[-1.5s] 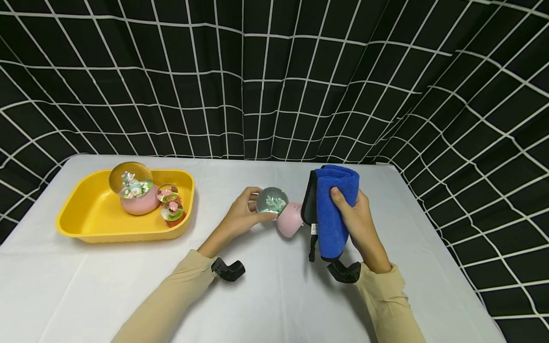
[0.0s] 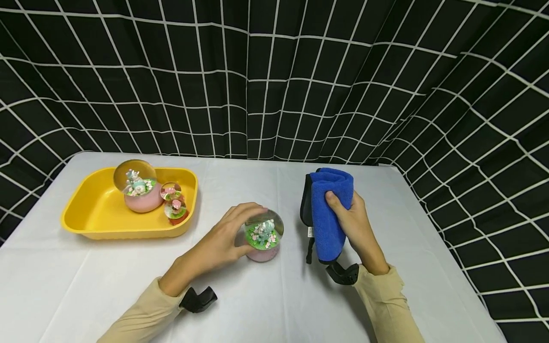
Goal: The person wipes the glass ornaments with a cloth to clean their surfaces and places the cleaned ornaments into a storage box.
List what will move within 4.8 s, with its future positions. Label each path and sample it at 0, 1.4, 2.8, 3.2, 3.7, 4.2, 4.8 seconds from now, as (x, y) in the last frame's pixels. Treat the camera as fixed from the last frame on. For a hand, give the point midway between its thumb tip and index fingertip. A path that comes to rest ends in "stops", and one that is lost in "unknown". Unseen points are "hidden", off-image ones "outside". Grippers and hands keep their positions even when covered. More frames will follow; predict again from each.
glass snow globe with pink base: (263, 234) (261, 236) (257, 218) (255, 220) (254, 219) (261, 228) (262, 232)
blue and grey cleaning cloth: (327, 212) (295, 231) (299, 221) (299, 225) (294, 226) (302, 235) (299, 233)
left hand: (266, 231) (268, 243) (257, 219) (255, 221) (255, 220) (261, 229) (265, 235)
right hand: (332, 186) (295, 204) (308, 204) (297, 200) (292, 206) (299, 204) (292, 204)

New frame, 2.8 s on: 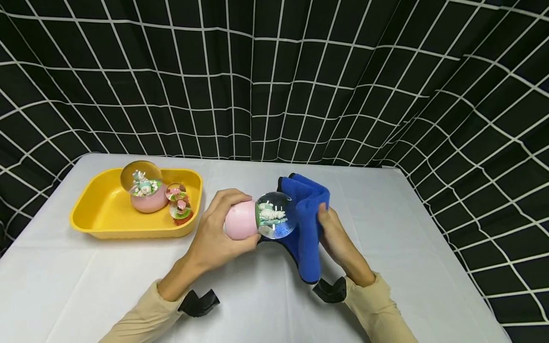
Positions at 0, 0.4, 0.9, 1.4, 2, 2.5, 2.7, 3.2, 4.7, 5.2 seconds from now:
glass snow globe with pink base: (262, 217) (258, 220) (258, 219) (264, 228) (266, 232) (269, 237) (270, 237) (258, 216) (263, 222) (263, 218)
blue and grey cleaning cloth: (303, 221) (303, 225) (298, 226) (305, 236) (303, 233) (310, 237) (313, 237) (295, 233) stops
left hand: (261, 219) (259, 221) (259, 221) (265, 229) (269, 235) (268, 239) (268, 238) (256, 220) (262, 220) (255, 207)
right hand: (312, 205) (300, 200) (296, 207) (302, 205) (295, 204) (304, 208) (307, 206) (294, 216) (295, 206) (296, 205)

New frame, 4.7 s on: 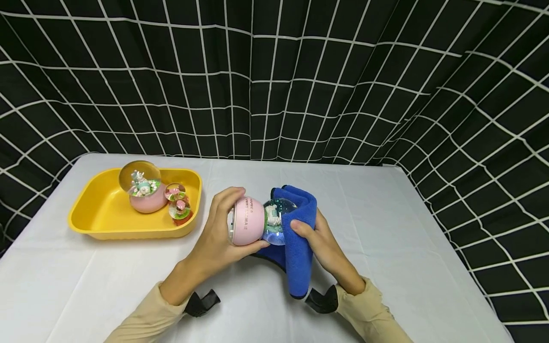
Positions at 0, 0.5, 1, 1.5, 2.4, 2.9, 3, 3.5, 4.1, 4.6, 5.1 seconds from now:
glass snow globe with pink base: (262, 222) (263, 218) (263, 224) (265, 236) (269, 235) (266, 227) (265, 226) (265, 222) (263, 214) (264, 210) (267, 215)
blue and grey cleaning cloth: (297, 236) (294, 233) (295, 236) (304, 238) (305, 247) (300, 227) (301, 226) (299, 239) (297, 234) (298, 234) (298, 228)
left hand: (262, 220) (255, 207) (261, 219) (269, 239) (268, 241) (265, 229) (263, 227) (262, 226) (260, 221) (253, 206) (266, 221)
right hand: (295, 205) (296, 205) (291, 207) (300, 210) (298, 216) (294, 210) (294, 210) (297, 218) (296, 213) (298, 207) (299, 207)

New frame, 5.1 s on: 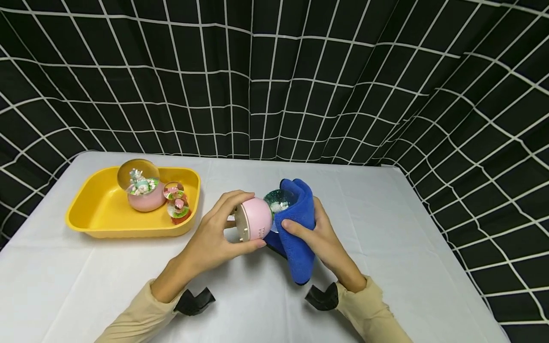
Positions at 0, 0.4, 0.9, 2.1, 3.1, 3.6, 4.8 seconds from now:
glass snow globe with pink base: (266, 214) (270, 221) (266, 237) (278, 245) (271, 218) (265, 211) (263, 215)
blue and grey cleaning cloth: (297, 228) (299, 228) (299, 235) (310, 255) (303, 236) (296, 231) (297, 227)
left hand: (264, 220) (271, 232) (275, 244) (270, 252) (260, 237) (258, 230) (255, 222)
right hand: (297, 207) (296, 204) (289, 211) (303, 213) (315, 200) (299, 205) (295, 213)

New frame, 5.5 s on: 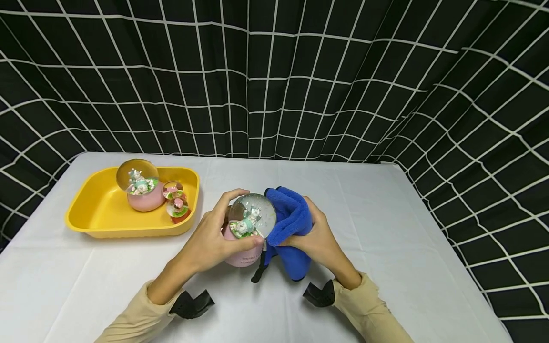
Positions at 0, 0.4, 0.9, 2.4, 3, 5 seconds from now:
glass snow globe with pink base: (249, 227) (245, 234) (244, 223) (258, 215) (264, 233) (275, 253)
blue and grey cleaning cloth: (289, 230) (287, 233) (284, 247) (293, 224) (299, 233) (320, 244)
left hand: (261, 215) (258, 221) (246, 214) (262, 220) (271, 240) (268, 258)
right hand: (285, 215) (279, 216) (275, 219) (290, 202) (291, 204) (307, 212)

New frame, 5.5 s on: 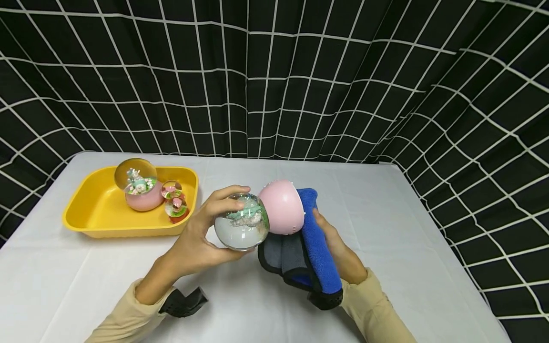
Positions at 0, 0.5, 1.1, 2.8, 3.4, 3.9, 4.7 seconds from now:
glass snow globe with pink base: (260, 215) (260, 211) (258, 205) (261, 217) (256, 215) (221, 203) (114, 202)
blue and grey cleaning cloth: (308, 244) (304, 240) (306, 236) hidden (303, 220) stops
left hand: (253, 231) (252, 227) (248, 223) (259, 228) (259, 225) (222, 207) (112, 200)

